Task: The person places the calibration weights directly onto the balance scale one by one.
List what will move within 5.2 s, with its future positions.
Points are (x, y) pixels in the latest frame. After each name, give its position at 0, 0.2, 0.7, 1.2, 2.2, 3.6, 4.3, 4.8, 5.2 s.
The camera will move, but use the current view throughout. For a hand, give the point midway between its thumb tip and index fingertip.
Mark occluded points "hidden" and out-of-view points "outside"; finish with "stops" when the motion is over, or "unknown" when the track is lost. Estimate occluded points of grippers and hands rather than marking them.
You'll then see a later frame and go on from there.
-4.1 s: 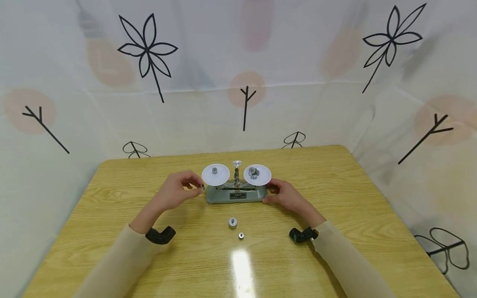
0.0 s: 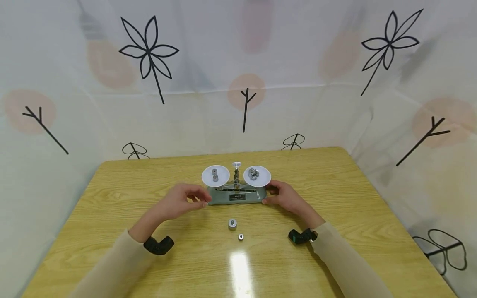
large silver calibration weight: (233, 224) (233, 224) (233, 224) (233, 224) (232, 225) (228, 222) (220, 217) (212, 212) (206, 205)
left hand: (215, 204) (218, 210) (227, 220) (234, 223) (240, 228) (237, 226) (228, 220) (220, 215) (214, 208)

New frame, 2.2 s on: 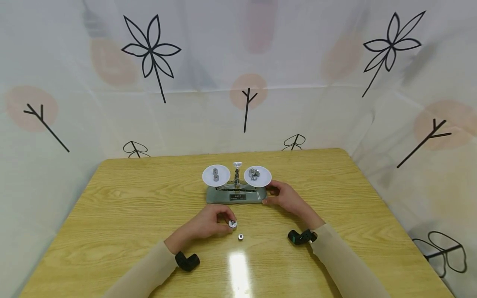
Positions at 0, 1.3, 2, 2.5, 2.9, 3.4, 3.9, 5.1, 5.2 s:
large silver calibration weight: (233, 224) (229, 222) (220, 216) (213, 211) (207, 205) (200, 194) (200, 186) (206, 174) (206, 174)
left hand: (240, 228) (237, 225) (228, 220) (220, 215) (214, 208) (208, 197) (207, 188) (213, 176) (214, 176)

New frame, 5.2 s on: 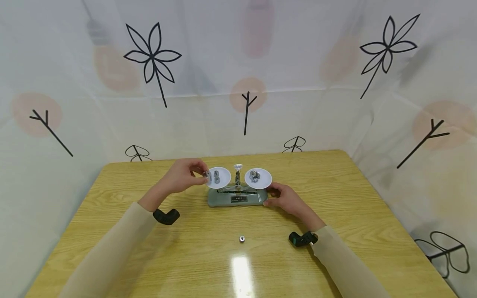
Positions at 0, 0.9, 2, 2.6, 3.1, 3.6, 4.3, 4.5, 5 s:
left hand: (215, 178) (219, 178) (215, 181) (216, 193) (219, 202) (225, 212) (240, 232) (245, 238) (253, 244)

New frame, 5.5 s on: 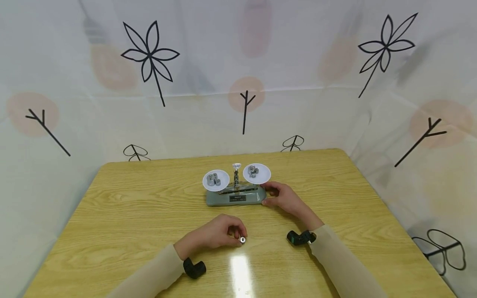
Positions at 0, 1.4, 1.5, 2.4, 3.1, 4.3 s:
small silver calibration weight: (242, 240) (240, 233) (238, 231) (220, 203) (210, 189) (213, 185)
left hand: (251, 243) (247, 237) (246, 235) (227, 207) (218, 192) (217, 185)

